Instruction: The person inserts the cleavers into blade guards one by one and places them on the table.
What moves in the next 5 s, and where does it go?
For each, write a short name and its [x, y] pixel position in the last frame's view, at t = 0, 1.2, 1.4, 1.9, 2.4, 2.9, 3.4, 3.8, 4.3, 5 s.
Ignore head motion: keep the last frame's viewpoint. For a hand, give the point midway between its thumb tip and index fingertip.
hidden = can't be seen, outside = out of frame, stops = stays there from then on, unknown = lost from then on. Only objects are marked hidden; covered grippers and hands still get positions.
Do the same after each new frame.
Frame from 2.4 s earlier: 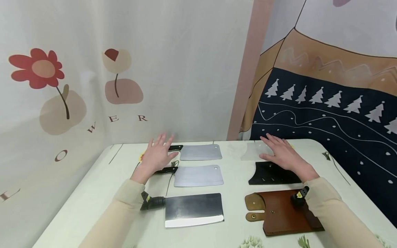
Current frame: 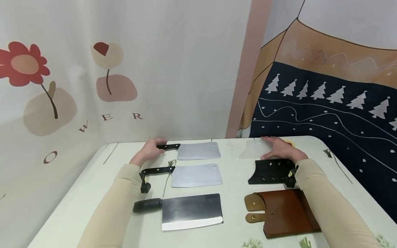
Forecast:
steel cleaver with black riveted handle: [190, 151] [192, 153] [192, 153] [191, 149] [195, 146] [198, 147] [199, 147] [199, 147] [198, 147] [199, 157]
translucent white blade guard: [257, 149] [256, 149] [256, 148] [256, 147] [254, 149] [251, 154] [249, 155] [249, 154] [250, 154] [253, 156]
left hand: [159, 147] [161, 151] [162, 151] [159, 149] [162, 147] [165, 148] [166, 148] [166, 148] [165, 149] [165, 155]
right hand: [256, 148] [255, 149] [255, 149] [255, 148] [252, 149] [248, 154] [246, 154] [246, 152] [248, 151] [251, 153]

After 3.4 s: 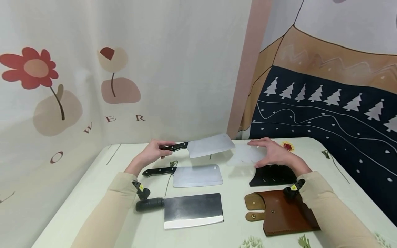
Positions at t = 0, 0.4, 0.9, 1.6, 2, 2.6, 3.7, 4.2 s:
steel cleaver with black riveted handle: [200, 147] [200, 148] [200, 148] [200, 157] [200, 163] [204, 160] [212, 158] [214, 158]
translucent white blade guard: [249, 155] [249, 154] [249, 153] [252, 156] [252, 163] [248, 160] [242, 158] [241, 158]
left hand: [168, 149] [168, 149] [167, 150] [167, 155] [168, 158] [173, 156] [182, 154] [185, 155]

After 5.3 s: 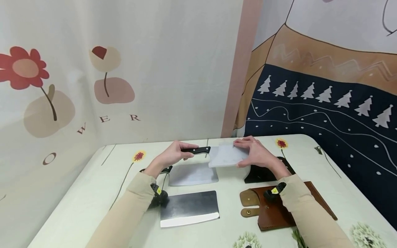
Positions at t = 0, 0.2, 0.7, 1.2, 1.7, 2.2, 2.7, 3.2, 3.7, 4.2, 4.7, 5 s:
steel cleaver with black riveted handle: [217, 154] [217, 154] [215, 149] stops
translucent white blade guard: [230, 155] [230, 155] [228, 150] [225, 148] [225, 149] [224, 149] [228, 149] stops
left hand: [190, 152] [190, 152] [184, 148] [180, 146] [181, 148] [181, 148] [179, 147] [173, 142] [160, 153] [147, 163] [147, 168] [149, 170]
right hand: [230, 154] [230, 154] [227, 149] [223, 148] [222, 150] [221, 150] [223, 148] [238, 145] [252, 155] [266, 165] [265, 170] [265, 170]

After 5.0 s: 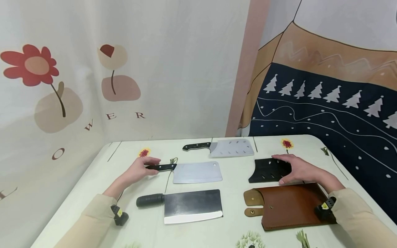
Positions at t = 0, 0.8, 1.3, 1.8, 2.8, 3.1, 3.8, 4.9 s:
steel cleaver with black riveted handle: [185, 172] [185, 172] [184, 173] [185, 173] [189, 166] [193, 160] [195, 159] [197, 159]
black slotted blade guard: [274, 170] [273, 170] [273, 170] [269, 169] [258, 167] [254, 169] [252, 169] [253, 166]
left hand: [154, 167] [156, 170] [153, 171] [153, 171] [158, 165] [162, 160] stops
right hand: [270, 170] [269, 171] [269, 171] [266, 169] [255, 167] [252, 168] [250, 168] [251, 165]

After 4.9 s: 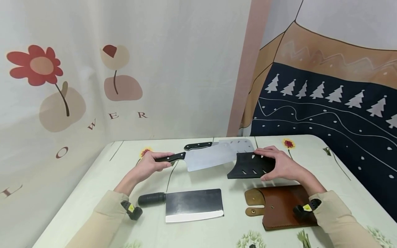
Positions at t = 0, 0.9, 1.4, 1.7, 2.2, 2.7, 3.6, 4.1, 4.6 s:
steel cleaver with black riveted handle: [198, 158] [199, 169] [201, 172] [204, 169] [207, 169] [206, 171] [207, 169] [206, 171] [205, 172]
black slotted blade guard: [254, 165] [259, 170] [257, 173] [258, 169] [258, 167] [255, 170] [256, 168] [254, 169] [252, 171]
left hand: [166, 161] [170, 165] [172, 167] [176, 165] [179, 165] [178, 167] stops

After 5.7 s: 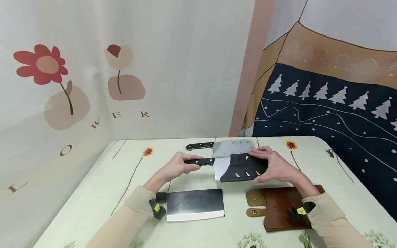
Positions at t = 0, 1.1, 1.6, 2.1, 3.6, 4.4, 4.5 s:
left hand: [196, 164] [199, 164] [194, 165] [191, 168] [173, 170] [152, 194] [153, 195]
right hand: [245, 167] [240, 168] [239, 169] [238, 172] [262, 173] [286, 197] [287, 200]

